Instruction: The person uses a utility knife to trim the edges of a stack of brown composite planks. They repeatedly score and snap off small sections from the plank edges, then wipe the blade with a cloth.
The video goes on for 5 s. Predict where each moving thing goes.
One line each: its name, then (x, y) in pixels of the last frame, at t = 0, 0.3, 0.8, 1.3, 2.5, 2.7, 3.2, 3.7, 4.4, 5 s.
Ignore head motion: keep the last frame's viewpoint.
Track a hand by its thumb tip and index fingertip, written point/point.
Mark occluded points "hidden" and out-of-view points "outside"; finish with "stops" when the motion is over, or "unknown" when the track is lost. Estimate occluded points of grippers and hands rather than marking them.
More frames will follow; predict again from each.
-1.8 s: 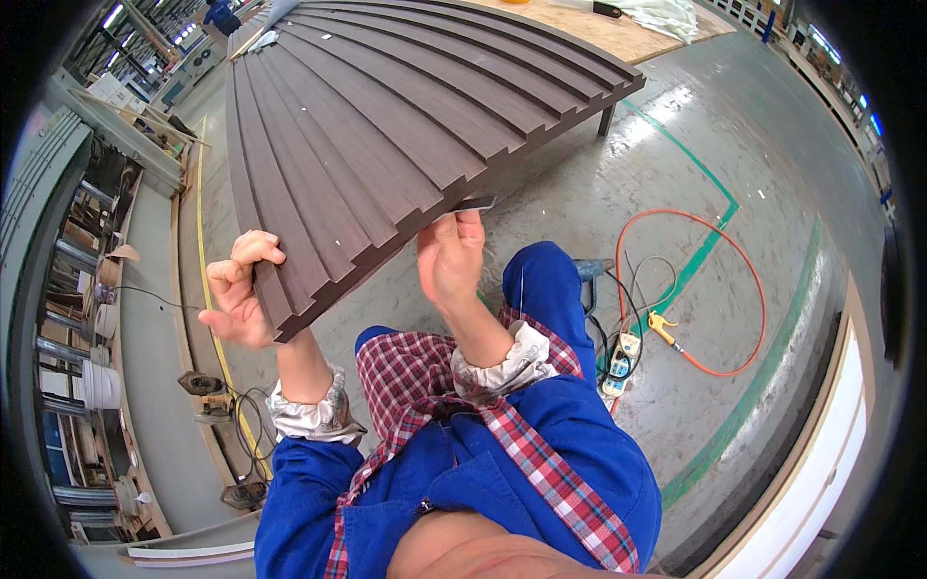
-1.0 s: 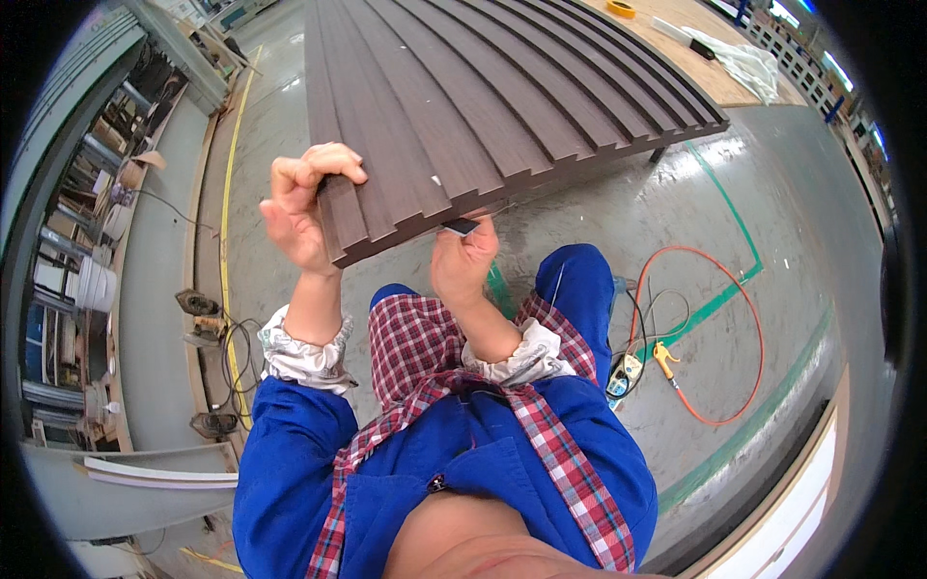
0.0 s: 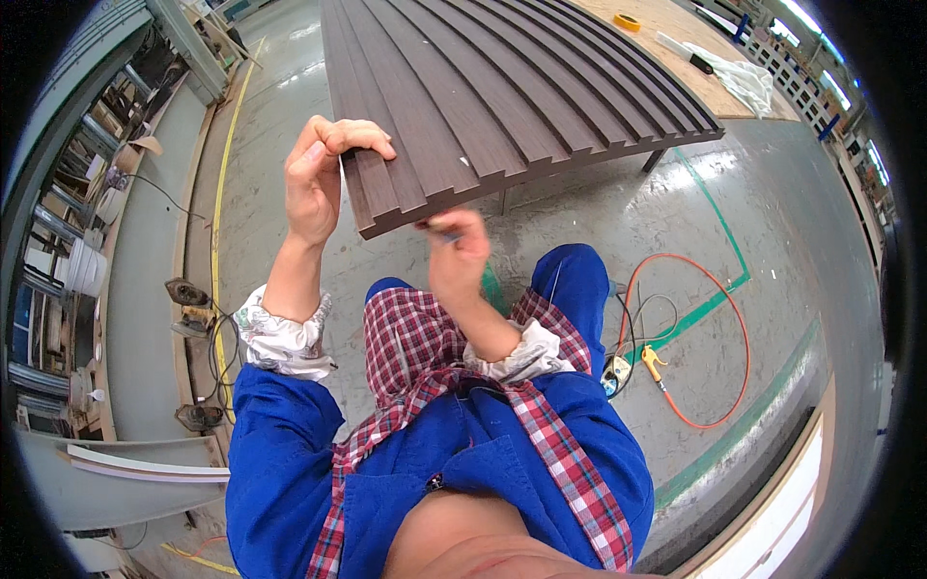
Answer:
black utility knife blade: (442, 233) (562, 180) (577, 187) (579, 167) (539, 179) (573, 174) (551, 179) (553, 182) (563, 180) (534, 192)
left hand: (319, 144)/(333, 151) (379, 241)/(358, 159) (411, 207)/(367, 180) (320, 229)/(302, 130) (287, 163)/(325, 114) (283, 163)/(324, 116) (279, 165)/(322, 124) (279, 167)/(325, 125) (275, 171)/(326, 129) (277, 169)/(325, 133)
right hand: (432, 224)/(435, 217) (527, 192)/(535, 182) (565, 191)/(574, 180) (553, 165)/(557, 151) (516, 175)/(528, 167) (541, 174)/(547, 158) (533, 178)/(531, 163) (527, 181)/(531, 166) (532, 182)/(535, 162) (496, 189)/(501, 176)

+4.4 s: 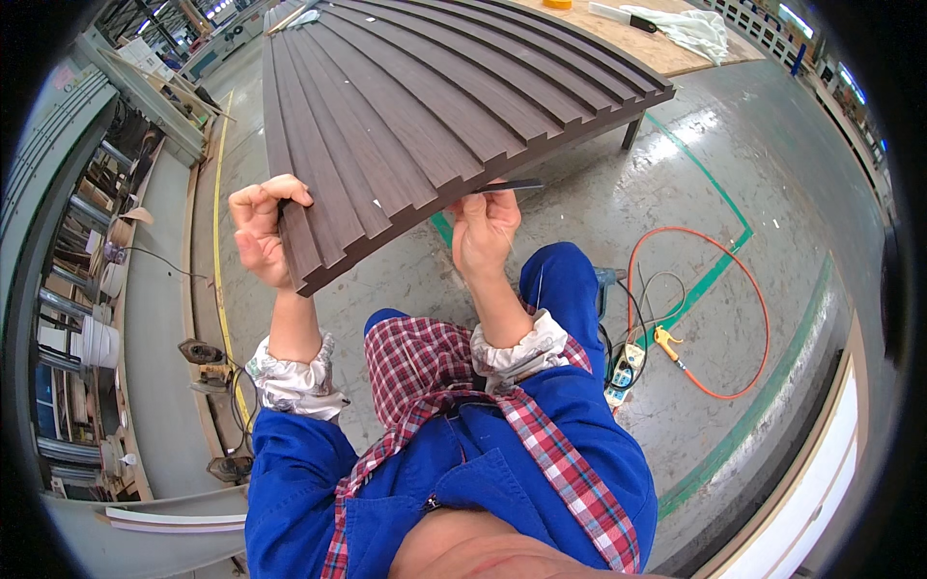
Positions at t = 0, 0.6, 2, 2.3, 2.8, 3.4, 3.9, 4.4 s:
black utility knife blade: (505, 185) (479, 205) (434, 234) (443, 226) (447, 221) (447, 229) (428, 232) (403, 247)
left hand: (229, 242)/(267, 193) (229, 241)/(267, 197) (244, 225)/(266, 195) (378, 270)/(373, 252) (403, 241)/(395, 229) (404, 241)/(395, 230) (374, 245)/(369, 236) (352, 249)/(348, 241)
right hand: (473, 196)/(474, 174) (439, 211)/(444, 197) (400, 239)/(404, 227) (407, 239)/(412, 227) (429, 235)/(434, 221) (453, 234)/(460, 220) (431, 240)/(433, 231) (405, 250)/(401, 243)

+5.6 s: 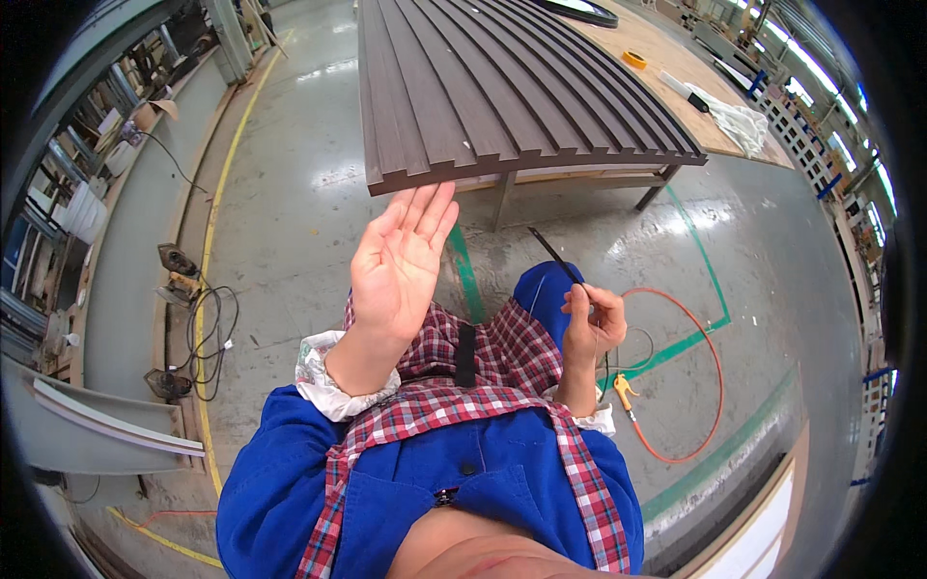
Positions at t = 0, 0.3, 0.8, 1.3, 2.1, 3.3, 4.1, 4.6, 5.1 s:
black utility knife blade: (561, 262) (576, 270) (596, 255) (546, 223) (517, 190) (529, 194) (517, 186) (513, 186) (506, 185)
left hand: (388, 208)/(424, 177) (403, 199)/(443, 173) (417, 203)/(456, 177) (393, 206)/(418, 176) (455, 184)/(458, 169) (441, 178)/(441, 156) (429, 184)/(427, 161) (428, 184)/(430, 161) (420, 182)/(422, 156)
right hand: (575, 288)/(585, 288) (572, 276)/(583, 274) (599, 261)/(609, 257) (560, 232)/(578, 216) (528, 197)/(536, 189) (533, 194)/(533, 179) (523, 189)/(524, 178) (522, 190)/(526, 179) (509, 191)/(514, 179)

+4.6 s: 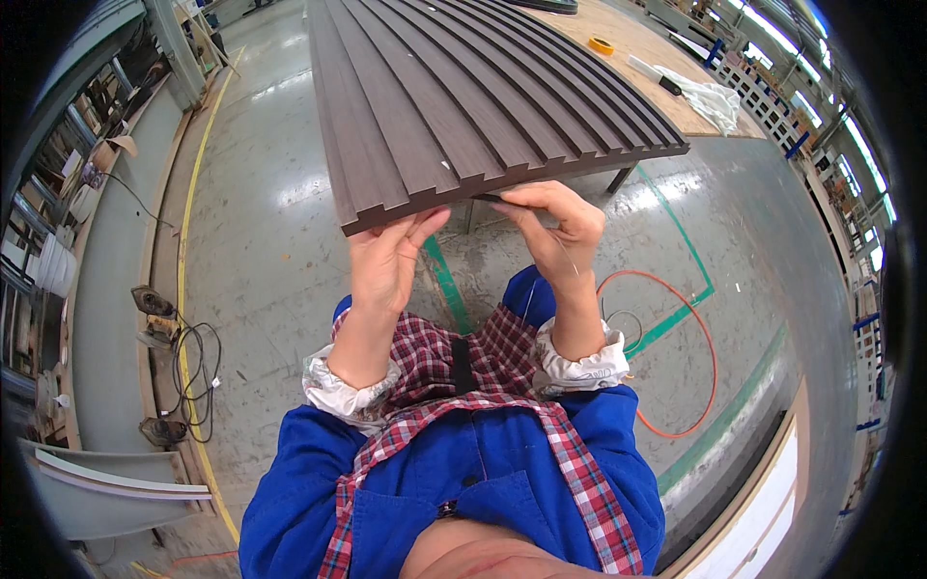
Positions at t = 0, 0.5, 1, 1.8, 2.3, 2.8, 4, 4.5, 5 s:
black utility knife blade: (495, 200) (488, 201) (466, 216) (423, 228) (388, 253) (567, 268) (549, 259) (531, 260) (430, 242)
left hand: (402, 206)/(401, 181) (393, 205)/(392, 177) (373, 200)/(380, 178) (341, 204)/(333, 229) (286, 228)/(319, 229) (369, 212)/(385, 210) (371, 218)/(379, 213) (347, 234)/(355, 223) (361, 251)/(372, 223)
right hand: (505, 203)/(508, 192) (492, 206)/(496, 194) (479, 212)/(468, 200) (438, 224)/(428, 214) (427, 261)/(421, 256) (565, 273)/(576, 269) (565, 258)/(570, 251) (547, 259)/(553, 248) (443, 255)/(456, 244)

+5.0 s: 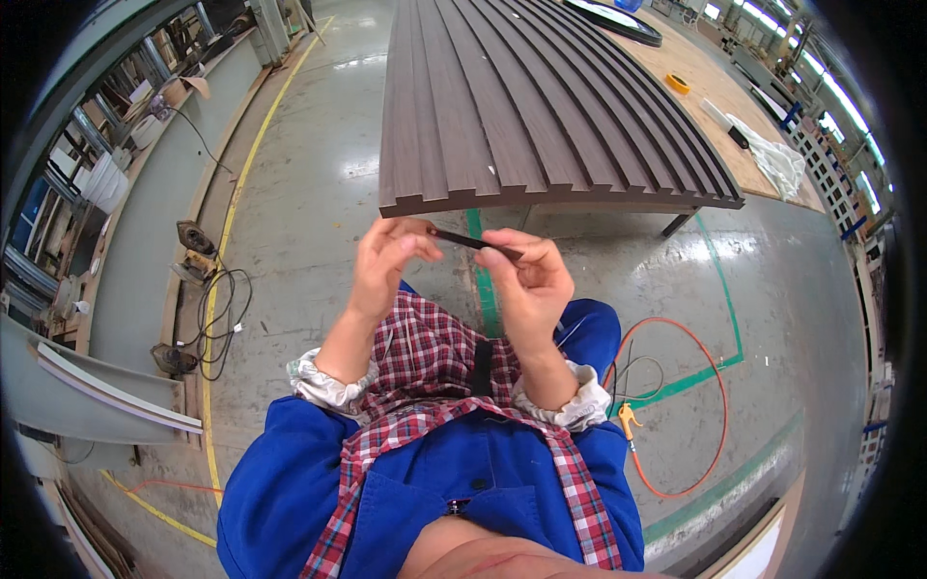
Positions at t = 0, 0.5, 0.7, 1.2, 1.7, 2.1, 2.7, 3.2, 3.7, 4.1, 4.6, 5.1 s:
black utility knife blade: (475, 243) (467, 247) (454, 248) (462, 244) (461, 246) (447, 246) (450, 246) (480, 242) (517, 239) (487, 243) (499, 241) (533, 238)
left hand: (407, 236)/(424, 212) (416, 212)/(436, 225) (411, 206)/(435, 215) (407, 200)/(436, 208) (416, 203)/(446, 208) (406, 207)/(430, 204) (415, 207)/(434, 217) (439, 204)/(460, 199) (470, 203)/(485, 199) (450, 203)/(472, 212) (458, 202)/(480, 206) (483, 201)/(503, 200)
right hand: (485, 258)/(500, 251) (460, 261)/(483, 262) (438, 265)/(466, 263) (440, 253)/(480, 245) (441, 259)/(479, 248) (435, 267)/(462, 249) (434, 261)/(462, 249) (467, 262)/(497, 246) (499, 255)/(534, 242) (478, 265)/(506, 250) (487, 261)/(518, 246) (515, 254)/(550, 242)

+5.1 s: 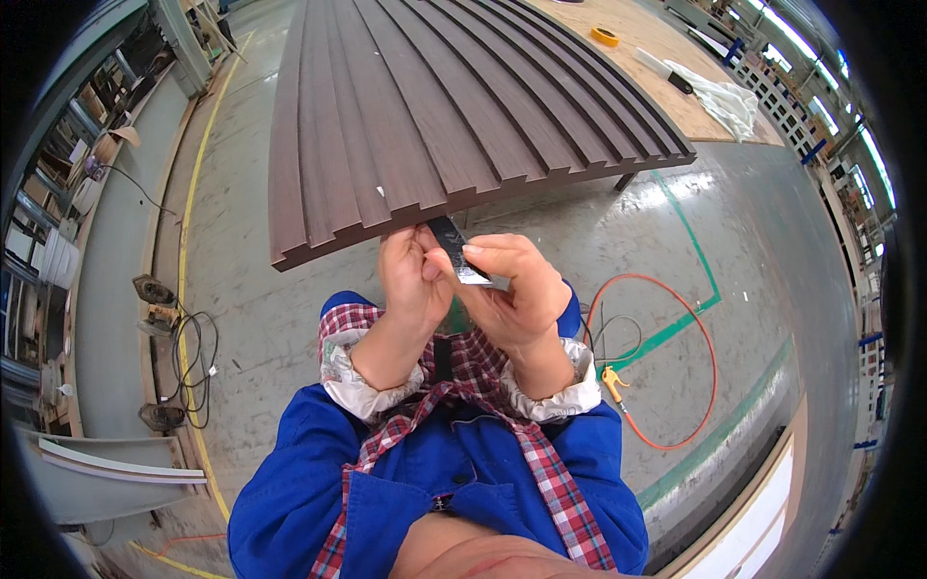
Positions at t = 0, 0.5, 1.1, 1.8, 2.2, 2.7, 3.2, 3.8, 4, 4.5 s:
black utility knife blade: (453, 246) (495, 236) (524, 225) (575, 211) (603, 203) (638, 193) (663, 188) (685, 184) (686, 220) (652, 221)
left hand: (402, 209)/(423, 204) (436, 198)/(460, 199) (460, 188)/(485, 185) (505, 176)/(530, 184) (533, 164)/(556, 176) (579, 157)/(600, 163) (613, 157)/(632, 161) (642, 156)/(656, 172) (644, 186)/(653, 210) (569, 340)/(563, 323)
right hand: (439, 266)/(472, 248) (479, 253)/(513, 232) (505, 242)/(544, 225) (558, 221)/(593, 213) (585, 212)/(619, 204) (620, 199)/(651, 195) (650, 190)/(673, 187) (681, 191)/(696, 188) (687, 222)/(688, 221) (657, 226)/(657, 215)

